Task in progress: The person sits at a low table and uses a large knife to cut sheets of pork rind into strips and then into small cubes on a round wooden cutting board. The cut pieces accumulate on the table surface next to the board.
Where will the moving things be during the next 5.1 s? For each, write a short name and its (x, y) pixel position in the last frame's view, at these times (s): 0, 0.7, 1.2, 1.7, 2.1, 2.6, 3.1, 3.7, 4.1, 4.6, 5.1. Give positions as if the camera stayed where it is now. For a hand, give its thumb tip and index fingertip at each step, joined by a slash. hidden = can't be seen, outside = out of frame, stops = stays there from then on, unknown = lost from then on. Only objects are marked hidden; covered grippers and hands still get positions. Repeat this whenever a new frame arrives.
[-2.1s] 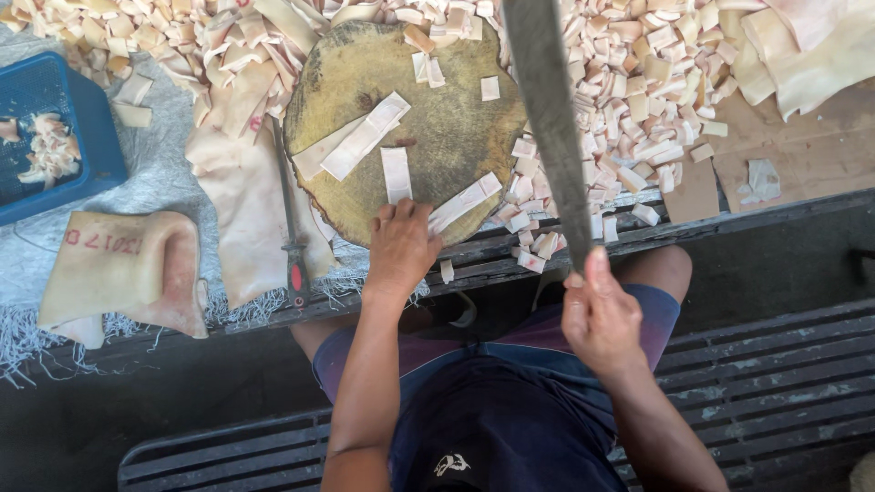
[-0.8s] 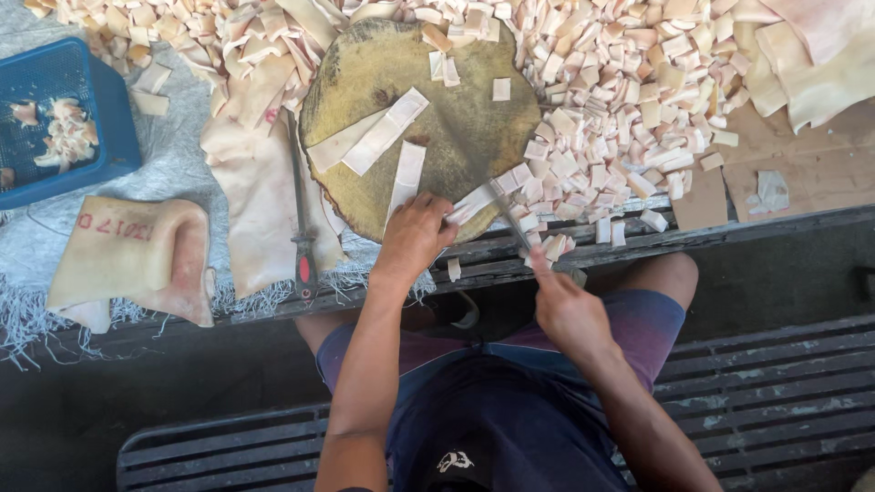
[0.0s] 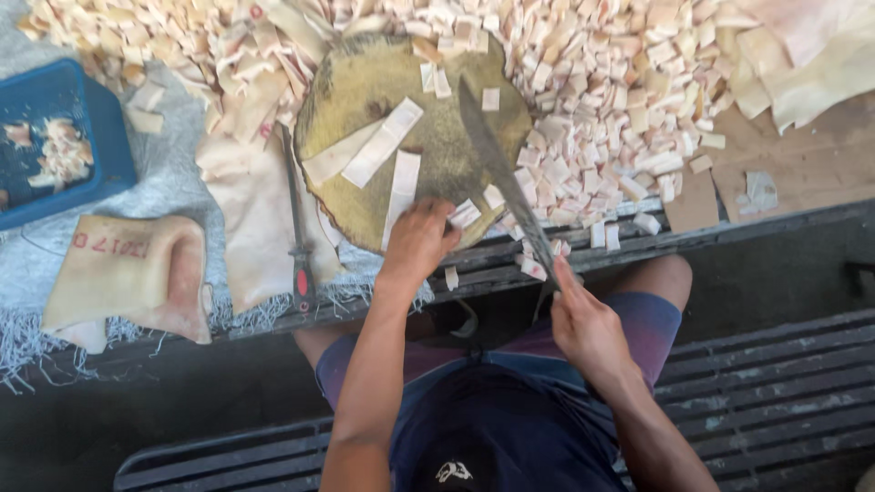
large knife: (505, 180) (500, 196) (540, 176) (573, 139) (502, 190) (484, 190) (474, 194) (470, 203) (513, 151) (499, 187) (515, 180)
pork rind strip: (402, 191) (407, 194) (428, 200) (467, 209) (462, 218) (463, 213) (462, 211) (465, 212) (463, 212) (459, 218) hidden
pork rind strip: (383, 142) (383, 142) (383, 142) (383, 142) (383, 142) (383, 142) (383, 142) (383, 142) (383, 142) (393, 134) (409, 152)
left hand: (460, 230)/(451, 209) (407, 233)/(395, 221) (429, 199)/(432, 179) (440, 241)/(432, 210) (432, 240)/(428, 213) (438, 239)/(431, 212) (441, 238)/(434, 209) (443, 239)/(434, 208) (439, 240)/(432, 213) (389, 174)/(365, 144) (403, 174)/(402, 158)
right hand: (561, 300)/(564, 256) (559, 323)/(564, 277) (585, 275)/(588, 234) (599, 282)/(619, 240) (554, 295)/(553, 247) (544, 302)/(538, 257) (534, 305)/(530, 259) (532, 307)/(527, 262) (561, 310)/(576, 273) (559, 314)/(564, 267) (569, 281)/(571, 240)

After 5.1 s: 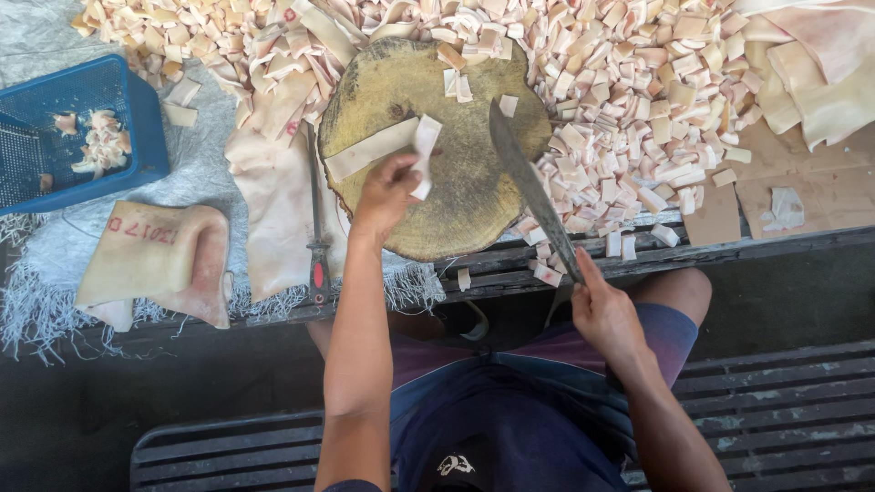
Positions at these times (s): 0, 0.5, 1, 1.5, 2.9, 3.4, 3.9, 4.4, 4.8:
large knife: (529, 186) (534, 180) (506, 172) (561, 152) (472, 208) (468, 208) (472, 210) (475, 250) (530, 181)
pork rind strip: (424, 154) (466, 229) (457, 229) (463, 226) (458, 239) (461, 228) (464, 232) (464, 232) hidden
pork rind strip: (370, 149) (370, 149) (370, 149) (370, 149) (370, 149) (370, 149) (370, 149) (380, 147) (399, 157)
left hand: (418, 175)/(417, 160) (429, 228)/(435, 217) (421, 248)/(422, 239) (442, 239)/(435, 226) (444, 235)/(438, 230) (452, 228)/(445, 223) (404, 226)/(395, 211) (368, 165)/(339, 128) (396, 165)/(397, 150)
right hand: (579, 289)/(583, 248) (578, 287)/(583, 244) (553, 309)/(555, 270) (575, 308)/(596, 277) (535, 309)/(529, 264) (533, 320)/(527, 275) (534, 320)/(528, 279) (554, 341)/(552, 293) (582, 278)/(586, 240)

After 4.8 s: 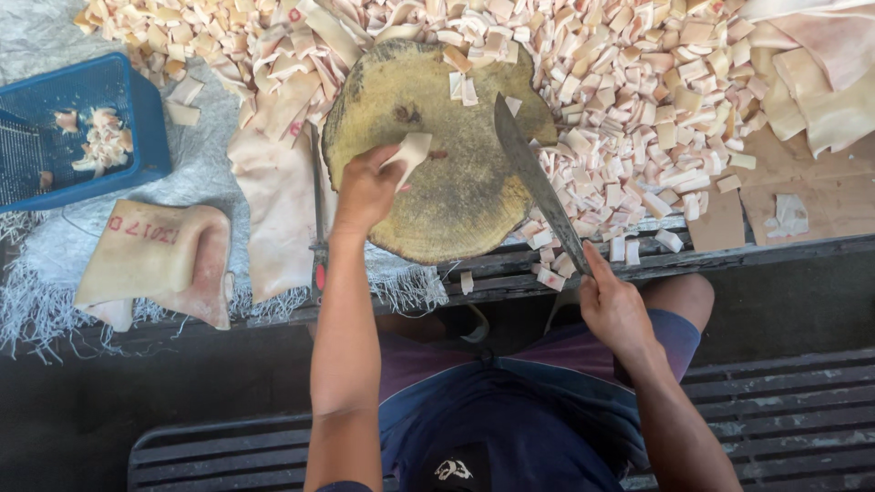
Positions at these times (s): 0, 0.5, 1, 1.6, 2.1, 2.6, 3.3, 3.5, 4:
large knife: (536, 182) (537, 173) (538, 172) (533, 178) (489, 196) (498, 175) (483, 201) (535, 156) (509, 167)
pork rind strip: (407, 156) (471, 205) (454, 191) (454, 228) (473, 219) (461, 229) (454, 230) (458, 228) (463, 222)
left hand: (402, 163)/(402, 148) (446, 245)/(462, 222) (455, 206)/(438, 173) (456, 247)/(482, 207) (470, 238)/(462, 191) (436, 263)/(426, 231) (441, 254)/(431, 222) (447, 252)/(436, 218) (460, 242)/(446, 203)
right hand: (586, 280)/(590, 242) (578, 289)/(587, 245) (574, 295)/(584, 248) (572, 300)/(580, 255) (550, 306)/(548, 261) (549, 309)/(550, 269) (544, 306)/(541, 262) (576, 311)/(589, 274) (562, 306)/(569, 264)

